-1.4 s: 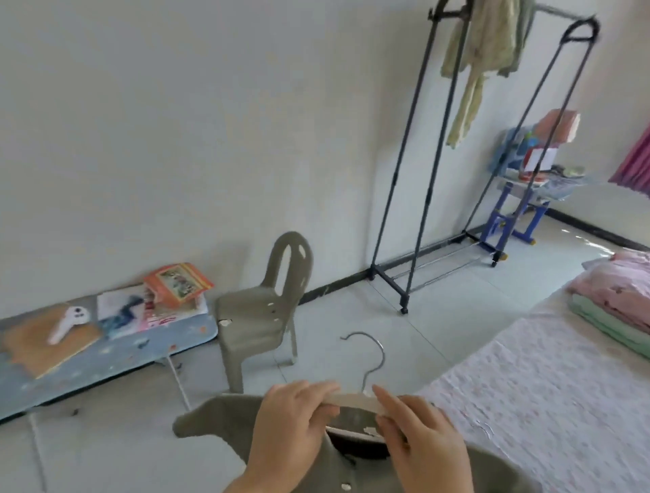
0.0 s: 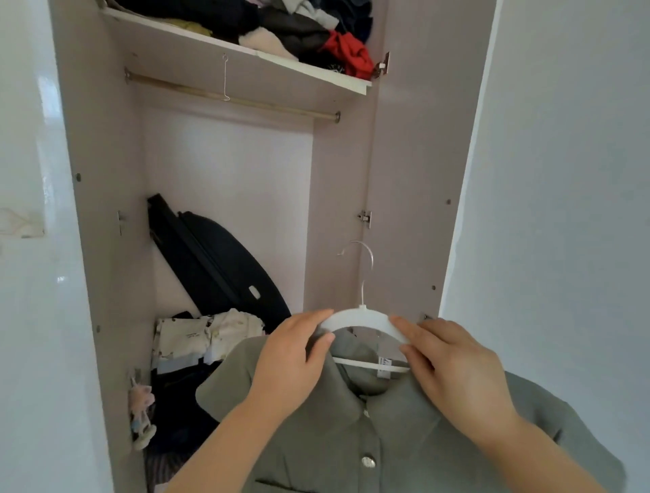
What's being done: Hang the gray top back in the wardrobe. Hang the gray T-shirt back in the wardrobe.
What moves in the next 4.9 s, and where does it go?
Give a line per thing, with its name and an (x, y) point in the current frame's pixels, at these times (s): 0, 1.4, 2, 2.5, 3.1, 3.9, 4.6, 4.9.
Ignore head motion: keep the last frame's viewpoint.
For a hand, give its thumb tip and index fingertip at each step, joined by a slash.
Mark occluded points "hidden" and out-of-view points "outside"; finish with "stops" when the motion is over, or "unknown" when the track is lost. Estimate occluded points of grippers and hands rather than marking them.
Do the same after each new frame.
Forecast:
gray-green buttoned top on hanger: (381, 447) (314, 190) (324, 172) (324, 177) (326, 183) hidden hidden hidden
left hand: (331, 332)/(335, 306) (281, 153)/(279, 140) (287, 138)/(286, 127) (288, 147)/(287, 137) (271, 181)/(268, 170) (201, 307)/(185, 304) (259, 491)/outside outside
right hand: (408, 344)/(393, 320) (326, 155)/(325, 149) (335, 132)/(333, 128) (337, 140)/(335, 139) (298, 193)/(297, 181) (216, 305)/(206, 298) (227, 455)/(205, 476) outside

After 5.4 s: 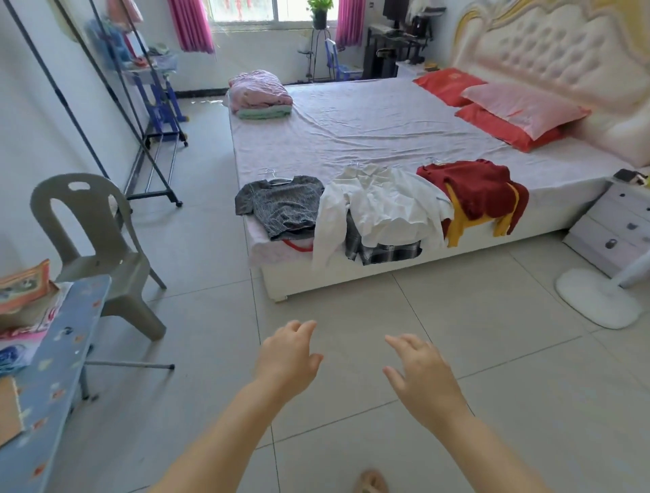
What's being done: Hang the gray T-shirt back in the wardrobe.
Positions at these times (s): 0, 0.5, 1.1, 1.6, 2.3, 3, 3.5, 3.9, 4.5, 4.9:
heathered gray T-shirt on hanger: (283, 206) (283, 206) (283, 206) (283, 206) (293, 218) (280, 171) (241, 121) (197, 148) (243, 247) (315, 350)
left hand: (323, 343)/(316, 311) (321, 235)/(309, 219) (280, 161)/(273, 153) (269, 146)/(262, 143) (264, 175)/(258, 173) (258, 141)/(253, 137) (217, 94)/(215, 87) (169, 98)/(156, 87) (238, 150)/(212, 132) (434, 289)/(433, 293)
right hand: (383, 359)/(385, 325) (366, 243)/(362, 226) (308, 162)/(307, 155) (289, 149)/(286, 147) (278, 179)/(280, 179) (268, 136)/(265, 134) (234, 89)/(225, 83) (183, 98)/(160, 80) (194, 155)/(175, 124) (288, 197)/(301, 192)

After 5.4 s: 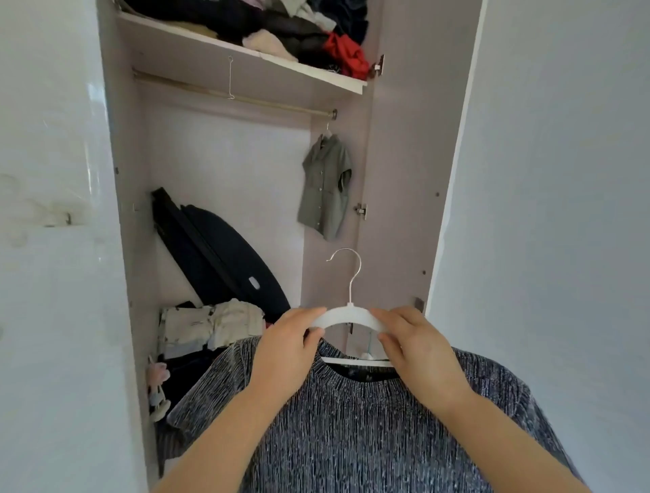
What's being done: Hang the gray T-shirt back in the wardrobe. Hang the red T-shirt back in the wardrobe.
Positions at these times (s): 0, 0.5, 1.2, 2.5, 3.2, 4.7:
heathered gray T-shirt on hanger: (361, 437) (326, 319) (304, 229) (314, 170) (316, 184) hidden
left hand: (321, 325)/(327, 302) (296, 254)/(301, 241) (274, 186)/(277, 175) (293, 142)/(293, 131) (276, 172)/(275, 163) (228, 396)/(210, 415)
right hand: (382, 331)/(368, 303) (337, 255)/(328, 242) (315, 192)/(311, 184) (324, 136)/(323, 133) (309, 163)/(307, 154) (219, 378)/(200, 387)

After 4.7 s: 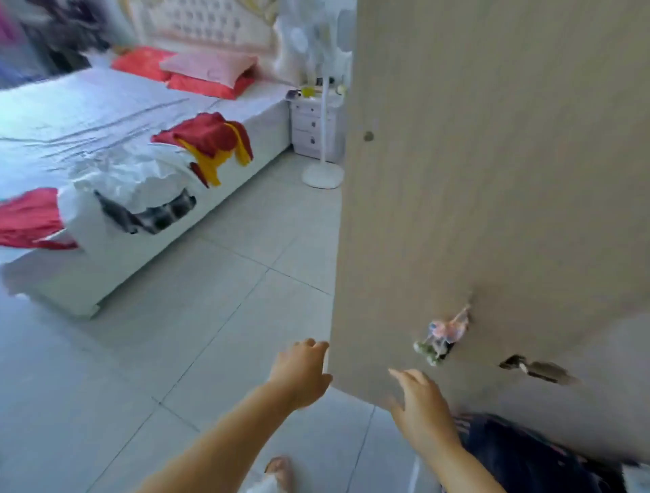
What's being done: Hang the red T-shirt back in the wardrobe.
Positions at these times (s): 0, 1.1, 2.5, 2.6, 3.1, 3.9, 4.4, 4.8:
red T-shirt on hanger: (28, 217) (28, 217) (28, 217) (28, 217) (37, 227) (2, 202) outside outside
left hand: (332, 368)/(327, 337) (77, 229)/(64, 224) outside outside outside outside outside outside
right hand: (387, 390)/(386, 358) (121, 213)/(116, 205) outside outside outside outside outside outside

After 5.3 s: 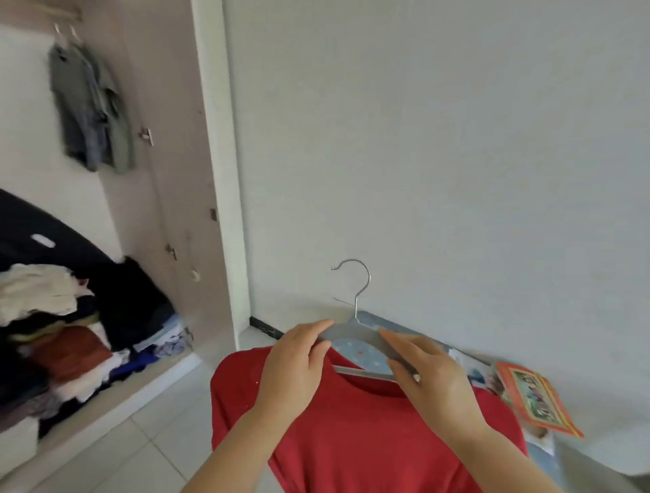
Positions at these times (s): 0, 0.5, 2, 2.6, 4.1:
red T-shirt on hanger: (355, 437) (215, 307) (81, 171) (56, 122) (70, 106)
left hand: (326, 340)/(330, 318) (166, 235)/(169, 216) (31, 115)/(27, 102) outside outside
right hand: (392, 367)/(378, 331) (225, 242)/(210, 222) (74, 127)/(63, 112) (38, 69)/(29, 56) (55, 51)/(51, 43)

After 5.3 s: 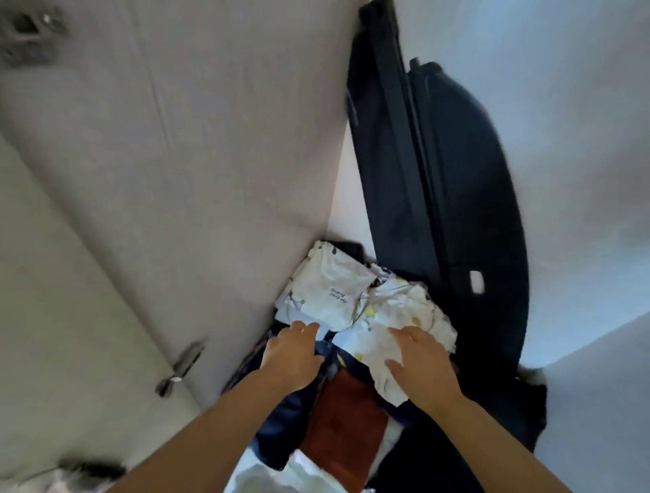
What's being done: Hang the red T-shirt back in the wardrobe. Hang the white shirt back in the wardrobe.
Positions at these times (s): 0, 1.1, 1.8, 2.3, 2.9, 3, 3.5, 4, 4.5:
right hand: (382, 350)/(386, 316) outside unknown

